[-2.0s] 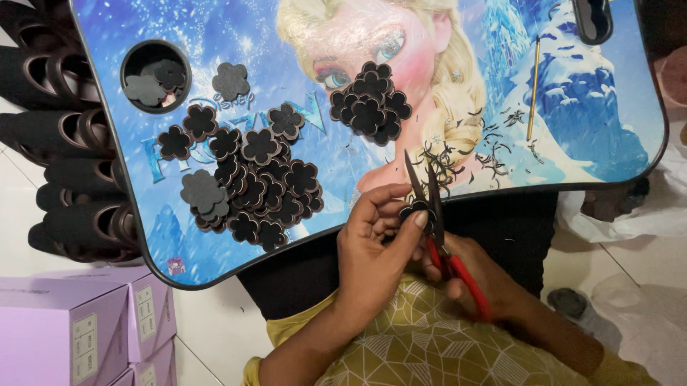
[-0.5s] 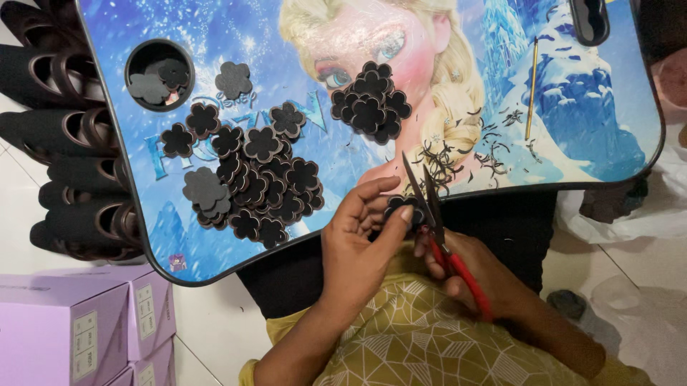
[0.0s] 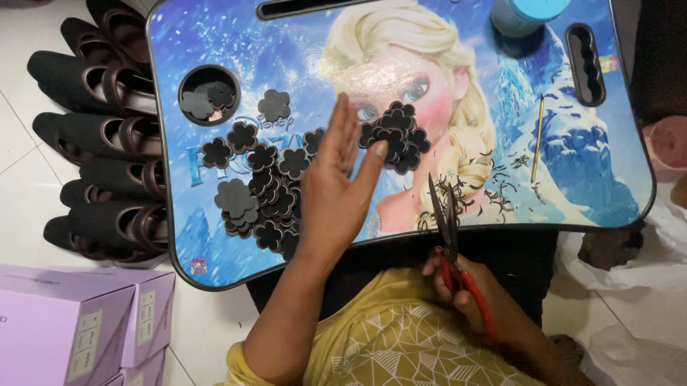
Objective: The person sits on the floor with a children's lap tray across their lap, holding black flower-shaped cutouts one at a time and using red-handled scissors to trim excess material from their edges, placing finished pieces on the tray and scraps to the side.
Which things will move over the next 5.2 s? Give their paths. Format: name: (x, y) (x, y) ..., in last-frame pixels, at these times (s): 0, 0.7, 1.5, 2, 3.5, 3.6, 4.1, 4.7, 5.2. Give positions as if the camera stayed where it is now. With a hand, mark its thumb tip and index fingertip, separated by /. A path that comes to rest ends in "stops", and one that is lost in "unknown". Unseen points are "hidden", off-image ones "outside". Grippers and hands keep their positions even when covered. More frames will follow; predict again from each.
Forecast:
red-handled scissors: (452, 257) (403, 277) (407, 277) (449, 271) (440, 263) stops
black flower cutout: (294, 163) (294, 163) (281, 165) (275, 169) (411, 235) (414, 235) (416, 235) (412, 235) (405, 234)
left hand: (381, 147)/(341, 96) (274, 192)/(258, 169) (267, 173)/(257, 160) (266, 180)/(252, 170) (411, 236)/(398, 221) (413, 236)/(399, 225) (415, 239)/(402, 227) (412, 238)/(400, 225) (407, 236)/(395, 216)
right hand: (466, 297)/(432, 277) (397, 312)/(394, 290) (399, 315)/(399, 287) (463, 287)/(436, 303) (449, 308)/(416, 271) (448, 308)/(415, 270) (449, 310)/(424, 280) (450, 307)/(433, 292) (452, 306)/(438, 298)

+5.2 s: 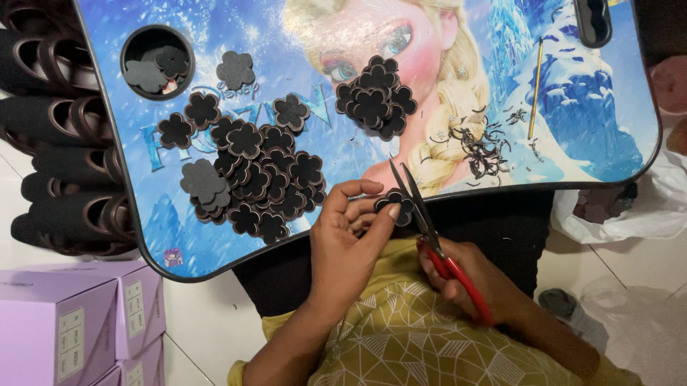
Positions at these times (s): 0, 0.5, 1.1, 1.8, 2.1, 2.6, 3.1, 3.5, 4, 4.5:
black flower cutout: (394, 207) (391, 207) (404, 213) (403, 213) (400, 210) (395, 208) (396, 208) (420, 218) stops
left hand: (394, 211)/(379, 189) (390, 209)/(376, 184) (402, 217)/(386, 182) (404, 216)/(384, 177) (399, 212)/(379, 174) (393, 210)/(363, 169) (393, 210)/(365, 169) (422, 221)/(400, 181) (425, 222)/(408, 190) (426, 221)/(416, 196)
right hand: (447, 285)/(431, 273) (453, 290)/(439, 279) (456, 290)/(421, 266) (457, 294)/(435, 272) (455, 294)/(440, 275) (452, 297)/(443, 279) (453, 293)/(445, 280) (467, 290)/(422, 260) (462, 288)/(423, 261) (463, 285)/(430, 265)

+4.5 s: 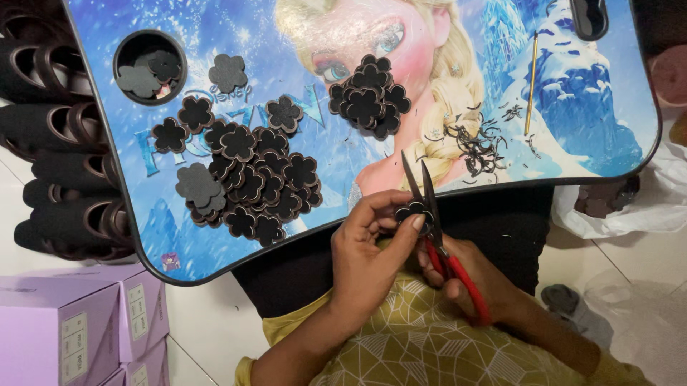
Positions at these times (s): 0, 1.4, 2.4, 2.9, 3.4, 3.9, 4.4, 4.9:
black flower cutout: (414, 218) (402, 214) (392, 216) (404, 219) (405, 218) (399, 214) (392, 211) (388, 210)
left hand: (419, 221)/(409, 197) (404, 218)/(396, 191) (389, 219)/(375, 185) (412, 230)/(394, 188) (413, 228)/(396, 187) (403, 224)/(387, 185) (393, 222)/(376, 183) (390, 218)/(372, 182)
right hand: (457, 286)/(426, 265) (453, 291)/(435, 272) (458, 304)/(442, 284) (456, 301)/(421, 266) (460, 298)/(431, 271) (457, 299)/(437, 278) (454, 302)/(441, 280) (455, 306)/(453, 284)

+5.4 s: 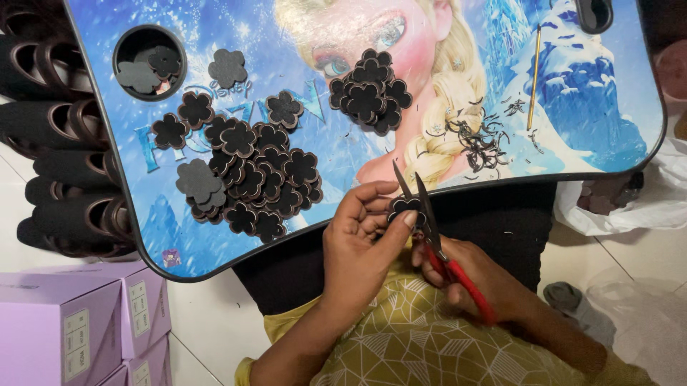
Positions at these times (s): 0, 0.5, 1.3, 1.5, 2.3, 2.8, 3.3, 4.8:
black flower cutout: (406, 212) (413, 220) (408, 216) (402, 213) (389, 213) (384, 209) (397, 212) (390, 211)
left hand: (409, 217)/(395, 188) (419, 224)/(409, 203) (411, 221)/(401, 198) (405, 218)/(396, 196) (392, 214)/(380, 188) (392, 210)/(375, 177) (403, 219)/(387, 188) (390, 218)/(382, 190)
right hand: (455, 294)/(422, 266) (461, 289)/(422, 264) (460, 293)/(440, 272) (460, 289)/(439, 272) (459, 298)/(446, 277) (451, 298)/(445, 276) (451, 299)/(429, 263) (439, 299)/(408, 255)

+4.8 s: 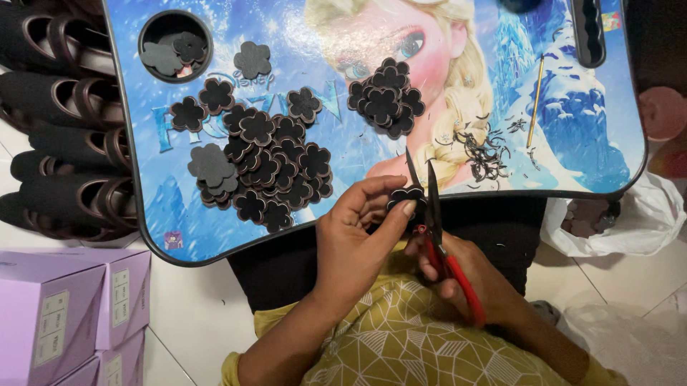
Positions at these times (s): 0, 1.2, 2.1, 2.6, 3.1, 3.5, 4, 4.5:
left hand: (407, 209)/(401, 183) (407, 210)/(403, 188) (412, 211)/(412, 191) (404, 209)/(401, 184) (399, 204)/(395, 180) (407, 202)/(387, 162) (418, 209)/(398, 165) (421, 214)/(404, 172)
right hand: (452, 286)/(414, 252) (451, 284)/(410, 249) (447, 280)/(421, 257) (446, 283)/(427, 265) (450, 285)/(436, 270) (450, 283)/(436, 270) (452, 290)/(419, 247) (455, 286)/(421, 250)

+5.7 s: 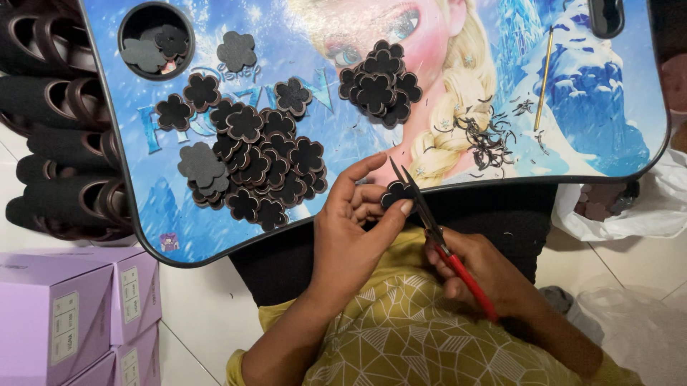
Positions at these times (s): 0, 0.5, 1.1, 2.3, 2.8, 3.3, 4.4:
red-handled scissors: (435, 235) (435, 231) (443, 227) (444, 227) (444, 228) (442, 233) (453, 220)
black flower cutout: (399, 198) (400, 197) (425, 209) (414, 205) (412, 205) (406, 205) (399, 164)
left hand: (406, 206)/(385, 159) (407, 203)/(389, 158) (429, 211)/(422, 193) (421, 213)/(409, 172) (418, 214)/(407, 173) (412, 208)/(398, 163) (403, 173)/(395, 142)
right hand: (449, 291)/(439, 263) (446, 291)/(438, 261) (464, 281)/(427, 250) (454, 288)/(425, 240) (458, 285)/(439, 257) (459, 289)/(447, 264) (459, 272)/(416, 228)

